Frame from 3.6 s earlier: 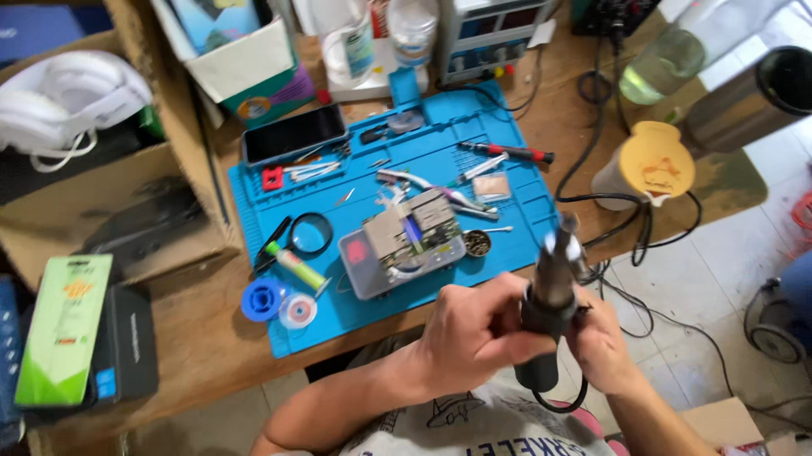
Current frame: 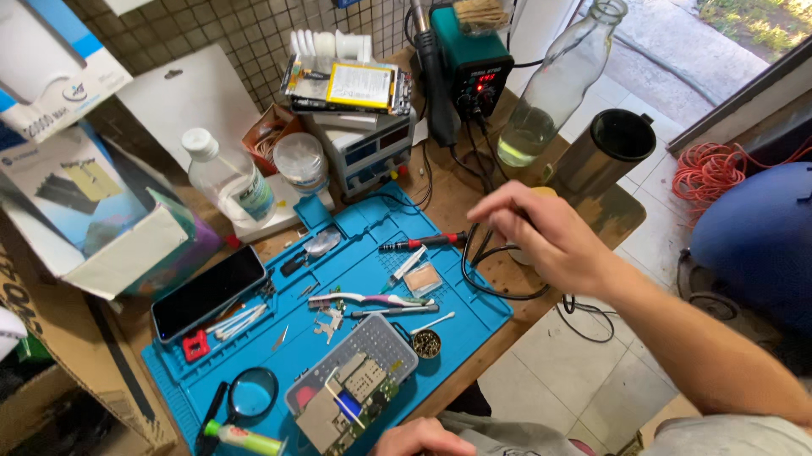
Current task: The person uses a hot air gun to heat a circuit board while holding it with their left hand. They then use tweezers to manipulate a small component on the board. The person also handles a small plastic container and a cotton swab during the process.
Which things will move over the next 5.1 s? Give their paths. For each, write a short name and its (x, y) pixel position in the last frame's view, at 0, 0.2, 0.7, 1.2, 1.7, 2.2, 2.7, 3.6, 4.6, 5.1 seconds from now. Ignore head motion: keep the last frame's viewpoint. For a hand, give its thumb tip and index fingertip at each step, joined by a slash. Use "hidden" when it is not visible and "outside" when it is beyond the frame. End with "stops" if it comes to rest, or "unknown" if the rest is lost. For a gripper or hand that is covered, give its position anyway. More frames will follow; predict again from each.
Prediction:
green circuit board with metal shields: (345, 402) (345, 402) (335, 402) (331, 405) (316, 384) (285, 401) (289, 405) (298, 414) (295, 397) (281, 422)
small clear plastic bottle with blue cap: (346, 404) (346, 404) (342, 401) (331, 407) (311, 414) (296, 428) (297, 412) (304, 413) (296, 379) (284, 398)
thin pale rubber band: (336, 400) (336, 400) (354, 387) (355, 387) (342, 365) (313, 379) (315, 387) (329, 416) (324, 411) (311, 424)
black tweezers: hidden (522, 292) hidden hidden hidden (397, 374) (397, 376) hidden (349, 359) (341, 368)
right hand: (500, 210)/(475, 218) (501, 296)/(496, 311) (414, 396)/(416, 341) (370, 394)/(381, 352) (370, 409)/(365, 366) (365, 420)/(338, 378) (359, 434)/(328, 383) (354, 400)/(322, 404) (325, 406)/(297, 377) (326, 415)/(284, 395)

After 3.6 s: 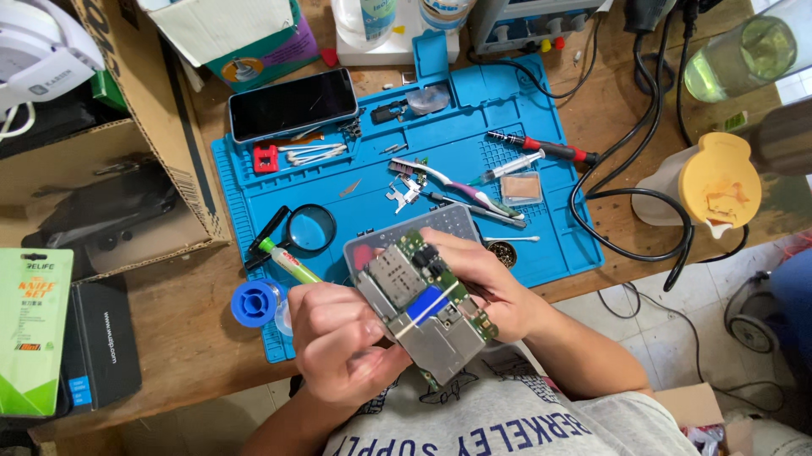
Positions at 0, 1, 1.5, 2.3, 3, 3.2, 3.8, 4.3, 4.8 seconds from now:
green circuit board with metal shields: (425, 307) (409, 309) (394, 328) (394, 328) (393, 329) (396, 329) (396, 308) (417, 296) (423, 291)
small clear plastic bottle with blue cap: (421, 304) (405, 279) (390, 292) (388, 291) (390, 292) (393, 292) (395, 281) (386, 276) (389, 273)
thin pale rubber band: (428, 310) (415, 300) (395, 306) (393, 306) (394, 308) (398, 308) (399, 304) (400, 295) (399, 289)
black tweezers: hidden (453, 256) (440, 262) (438, 263) (441, 261) (443, 262) (452, 262) hidden hidden
left hand: (424, 334)/(368, 330) (390, 319)/(381, 332) (374, 343)/(368, 352) (384, 340)/(374, 349) (378, 343)/(372, 345) (379, 339)/(372, 345) (386, 336)/(362, 322) (366, 296)/(360, 291) (360, 290)/(364, 287)
right hand: (454, 304)/(401, 287) (417, 295)/(387, 251) (417, 305)/(365, 262) (415, 300)/(362, 266) (425, 302)/(367, 265) (417, 303)/(369, 262) (417, 297)/(389, 249) (403, 299)/(429, 259) (411, 283)/(431, 255)

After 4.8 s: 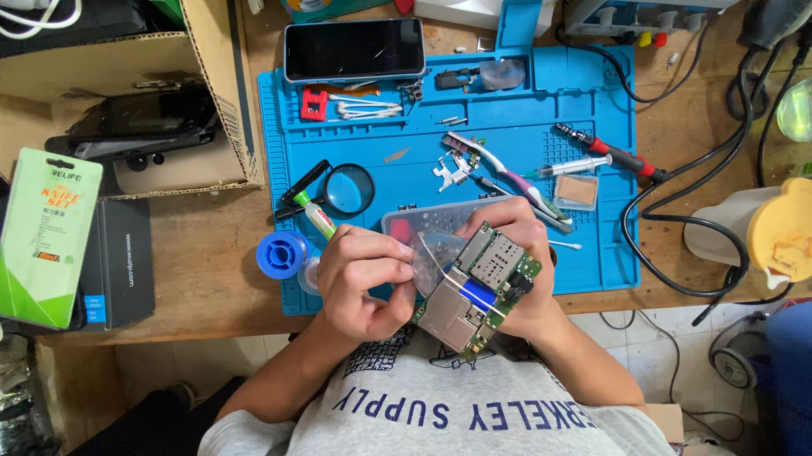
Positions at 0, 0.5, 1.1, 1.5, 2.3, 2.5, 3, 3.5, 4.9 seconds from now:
green circuit board with metal shields: (477, 290) (483, 284) (470, 271) (459, 259) (471, 262) (475, 263) (479, 269) (486, 268) (467, 282)
small clear plastic bottle with blue cap: (444, 263) (451, 258) (448, 267) (441, 264) (443, 252) (444, 251) (446, 253) (442, 271) (455, 285)
thin pale rubber band: (457, 285) (466, 275) (465, 270) (454, 261) (467, 264) (470, 265) (476, 270) (481, 270) (462, 281)
black tweezers: hidden hidden hidden (507, 303) (544, 318) hidden hidden hidden hidden
left hand: (405, 272)/(411, 270) (415, 275)/(417, 262) (464, 290)/(433, 226) (455, 283)/(424, 222) (456, 274)/(423, 226) (455, 273)/(423, 227) (457, 277)/(424, 230) (460, 298)/(436, 230) (498, 345)/(452, 238)
right hand: (454, 272)/(481, 248) (509, 238)/(483, 241) (445, 302)/(477, 247) (455, 297)/(475, 276) (474, 312)/(493, 302) (480, 315)/(496, 300) (491, 319)/(509, 298) (478, 311)/(506, 298) (467, 324)/(493, 298)

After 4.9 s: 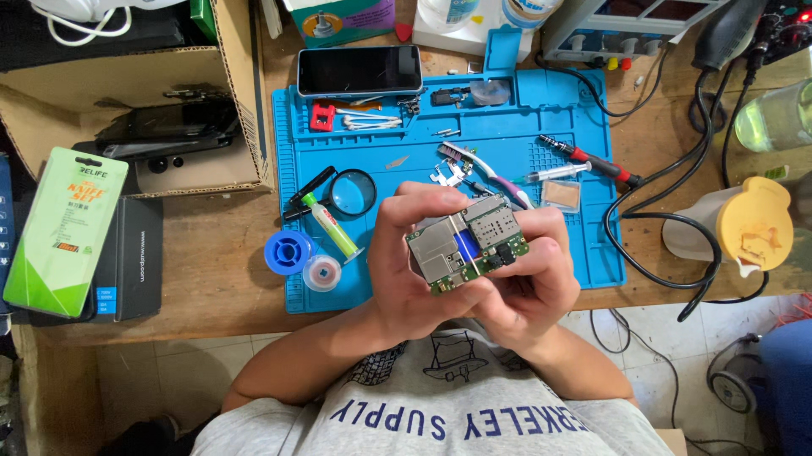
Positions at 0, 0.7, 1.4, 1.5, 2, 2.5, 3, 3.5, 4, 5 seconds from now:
green circuit board with metal shields: (467, 243) (472, 243) (473, 247) (473, 247) (474, 246) (474, 248) (472, 258) (457, 260) (452, 255) (549, 209)
small clear plastic bottle with blue cap: (457, 247) (465, 249) (468, 250) (468, 250) (470, 250) (470, 252) (466, 256) (419, 259) (408, 258) (359, 257)
thin pale rubber band: (463, 243) (469, 246) (467, 250) (466, 250) (475, 258) (478, 265) (488, 270) (486, 248) (460, 244) (393, 234)
left hand: (497, 292)/(454, 201) (499, 291)/(452, 203) (494, 292)/(450, 208) (495, 293)/(449, 209) (496, 295)/(451, 209) (477, 294)/(450, 216) (484, 296)/(452, 222) (465, 300)/(448, 225) (454, 293)/(449, 220) (347, 314)/(355, 227)
right hand: (468, 282)/(490, 266) (480, 281)/(502, 274) (488, 281)/(510, 283) (487, 283)/(509, 285) (476, 300)/(497, 290) (498, 316)/(510, 304) (499, 310)/(519, 300) (509, 271)/(514, 263) (485, 248)/(489, 236) (547, 262)/(590, 190)

